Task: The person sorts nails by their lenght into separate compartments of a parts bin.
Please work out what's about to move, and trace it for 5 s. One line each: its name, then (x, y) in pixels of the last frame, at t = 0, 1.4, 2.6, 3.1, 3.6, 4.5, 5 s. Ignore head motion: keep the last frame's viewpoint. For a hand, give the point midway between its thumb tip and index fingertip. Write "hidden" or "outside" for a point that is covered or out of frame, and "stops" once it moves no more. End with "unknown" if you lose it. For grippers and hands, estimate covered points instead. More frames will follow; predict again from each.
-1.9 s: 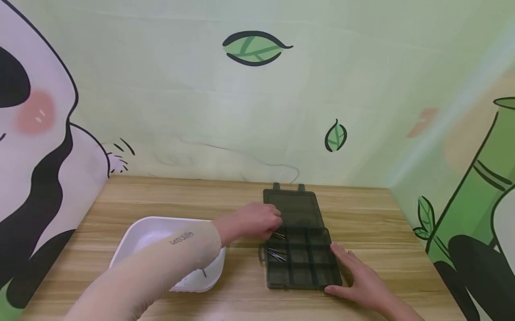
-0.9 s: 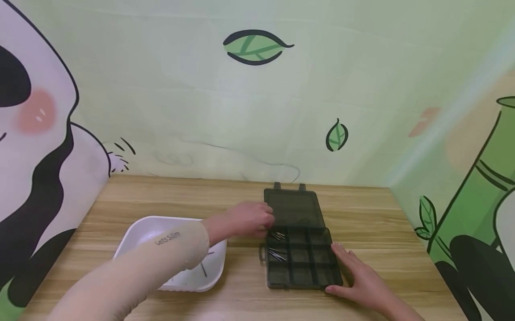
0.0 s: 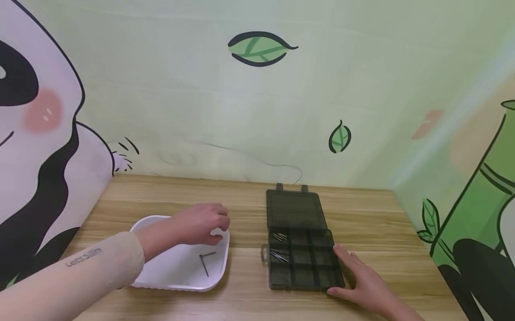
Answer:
short metal nail: (208, 254) (208, 254) (211, 253) (218, 239) (248, 234) (279, 234) hidden
left hand: (221, 229) (210, 246) (207, 244) (214, 233) (242, 227) (268, 223) (271, 226)

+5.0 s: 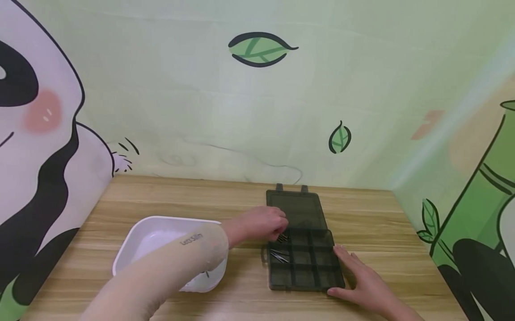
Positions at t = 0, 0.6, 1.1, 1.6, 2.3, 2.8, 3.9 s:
left hand: (272, 226) (268, 226) (254, 223) (233, 225) (209, 235) (204, 244) (202, 256)

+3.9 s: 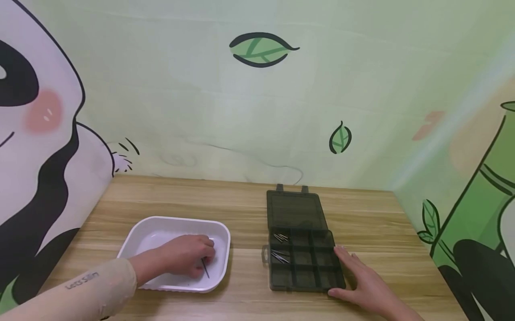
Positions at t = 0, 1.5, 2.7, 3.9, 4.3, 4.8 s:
long metal nail: (205, 268) (238, 239) (277, 251) (286, 252) (287, 255) hidden
left hand: (203, 257) (227, 230) (261, 239) (272, 241) (274, 242) (270, 239)

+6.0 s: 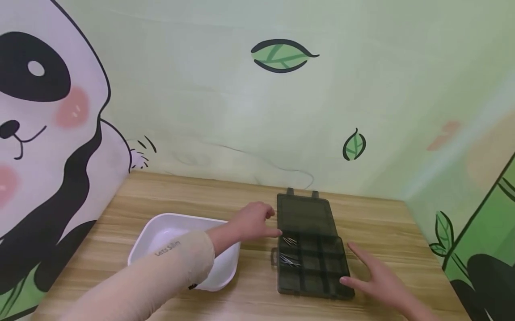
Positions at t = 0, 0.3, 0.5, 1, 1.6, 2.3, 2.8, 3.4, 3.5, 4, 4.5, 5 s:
right hand: (334, 251) (335, 241) (336, 236) (337, 227) (333, 231) (330, 234) (331, 233) stops

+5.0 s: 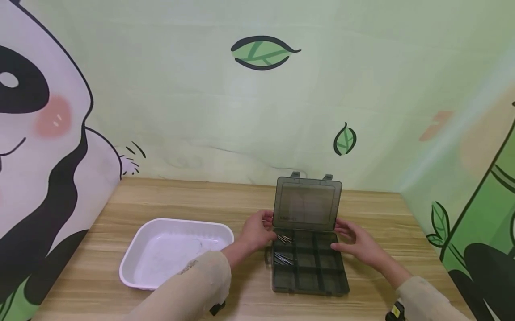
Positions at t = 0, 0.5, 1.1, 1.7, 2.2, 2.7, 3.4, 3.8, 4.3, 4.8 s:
dark plastic parts bin with hinged lid: (307, 240) (309, 243) (309, 246) (309, 247) (309, 248) (310, 256) (311, 254) (311, 257) stops
left hand: (270, 221) (271, 222) (272, 223) (272, 222) (274, 219) (275, 218) (278, 216) (278, 221) (277, 223) (277, 229)
right hand: (325, 226) (327, 228) (326, 231) (327, 231) (328, 226) (330, 226) (337, 227) (337, 229) (336, 234) (337, 241)

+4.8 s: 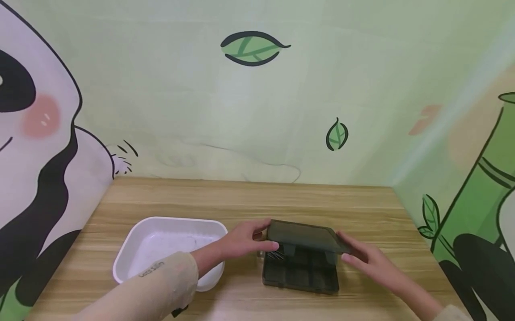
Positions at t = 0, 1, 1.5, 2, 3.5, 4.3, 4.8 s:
left hand: (270, 225) (269, 242) (268, 245) (268, 249) (284, 259) stops
right hand: (330, 235) (325, 250) (323, 254) (322, 257) (310, 261) stops

